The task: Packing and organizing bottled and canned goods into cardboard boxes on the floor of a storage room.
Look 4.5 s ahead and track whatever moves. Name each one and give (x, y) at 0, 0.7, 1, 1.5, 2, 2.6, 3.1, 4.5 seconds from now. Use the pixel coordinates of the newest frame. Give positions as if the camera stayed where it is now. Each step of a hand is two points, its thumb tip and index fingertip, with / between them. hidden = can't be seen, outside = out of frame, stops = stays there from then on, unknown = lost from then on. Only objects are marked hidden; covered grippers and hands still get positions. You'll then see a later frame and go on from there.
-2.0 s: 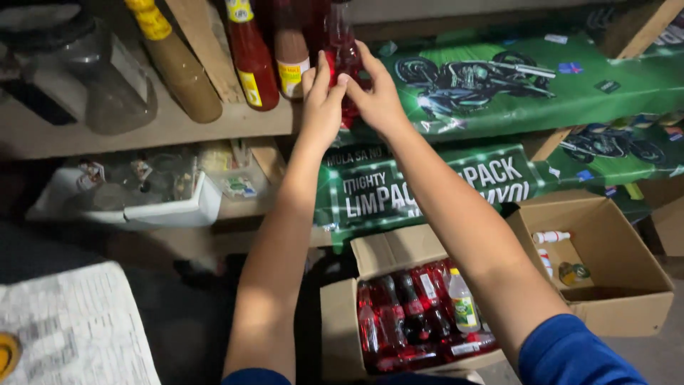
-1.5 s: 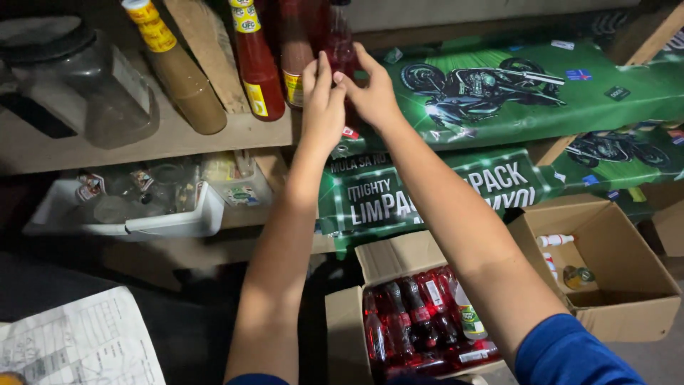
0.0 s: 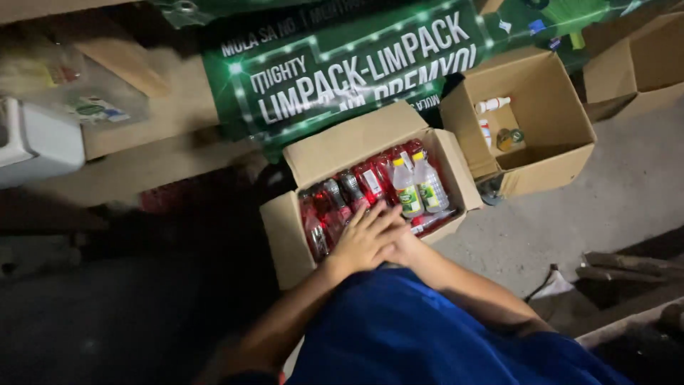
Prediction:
red drink bottle with black cap: (326, 212) (326, 212) (319, 216) (321, 221) (423, 203) (420, 207) (421, 206) (408, 208)
left hand: (388, 245)/(397, 221) (335, 227)/(324, 218) (340, 233)/(327, 234) (337, 220)/(320, 221) (426, 217)/(414, 199) (415, 223)/(408, 208) (414, 221)/(406, 204) (407, 214)/(396, 203)
right hand: (378, 209)/(357, 214) (425, 191)/(426, 196) (414, 215)/(416, 221) (427, 211)/(421, 216) (431, 211)/(416, 197) (430, 216)/(416, 201) (434, 216)/(419, 201) (417, 215)/(405, 194)

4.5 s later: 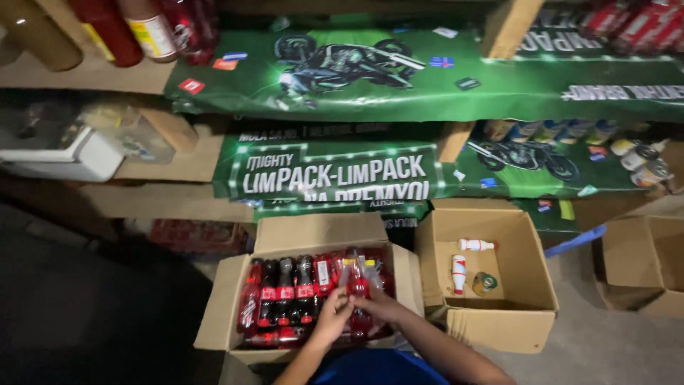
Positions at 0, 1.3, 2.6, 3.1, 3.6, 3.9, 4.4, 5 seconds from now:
red drink bottle with black cap: (358, 296) (204, 46) stops
red drink bottle with black cap: (249, 299) (249, 299) (249, 299) (249, 299) (260, 278) (255, 275) (250, 280) (292, 282)
left hand: (353, 300)/(348, 287) (172, 67)/(154, 36) (238, 245)/(244, 217) (235, 305)/(241, 294) (239, 302)/(242, 292) (236, 309)/(233, 287) (257, 283)/(257, 265) (292, 289)/(296, 272)
right hand: (351, 299)/(355, 279) (166, 63)/(168, 30) (249, 190)/(211, 196) (314, 291)/(314, 296) (259, 294)/(283, 277) (252, 291)/(276, 279) (256, 293)/(267, 272) (293, 295)/(303, 279)

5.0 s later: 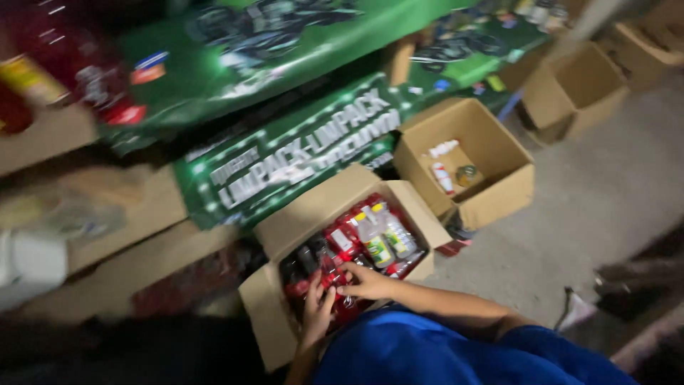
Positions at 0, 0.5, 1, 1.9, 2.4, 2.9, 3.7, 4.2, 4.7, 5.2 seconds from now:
red drink bottle with black cap: (335, 280) (354, 271) (365, 267) (372, 262) (372, 261) (373, 261) (350, 275) (343, 273) (349, 276) (298, 169)
left hand: (331, 288)/(323, 270) (357, 279)/(346, 264) (370, 274)/(360, 259) (375, 270)/(366, 253) (376, 267)/(366, 252) (376, 266)/(366, 253) (349, 278)/(336, 263) (343, 280)/(334, 267) (350, 279)/(342, 266) (299, 182)/(280, 161)
right hand: (340, 291)/(336, 273) (367, 282)/(365, 257) (382, 274)/(379, 254) (390, 261)/(385, 249) (390, 259)/(386, 247) (389, 258)/(386, 250) (355, 268)/(348, 262) (349, 268)/(341, 264) (355, 270)/(348, 266) (312, 176)/(299, 158)

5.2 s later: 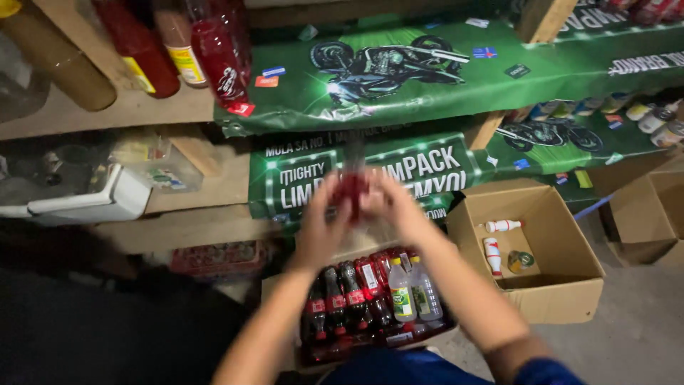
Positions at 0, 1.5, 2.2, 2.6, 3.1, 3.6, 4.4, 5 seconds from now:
red drink bottle with black cap: (352, 192) (276, 3) (272, 20) hidden hidden hidden hidden hidden
red drink bottle with black cap: (342, 346) (342, 346) (342, 346) (342, 346) (358, 302) (358, 303) (374, 283) (403, 291)
left hand: (348, 206)/(337, 181) (322, 37)/(306, 3) (342, 326)/(341, 317) (354, 316)/(351, 306) (355, 329)/(356, 314) (349, 325)/(349, 316) (370, 314)/(365, 284) (371, 319)/(370, 301)
right hand: (362, 205)/(356, 184) (273, 7)/outside (373, 263)/(381, 265) (386, 331)/(388, 320) (377, 310)/(378, 301) (376, 306)/(379, 302) (360, 304)/(363, 301) (375, 315)/(375, 294)

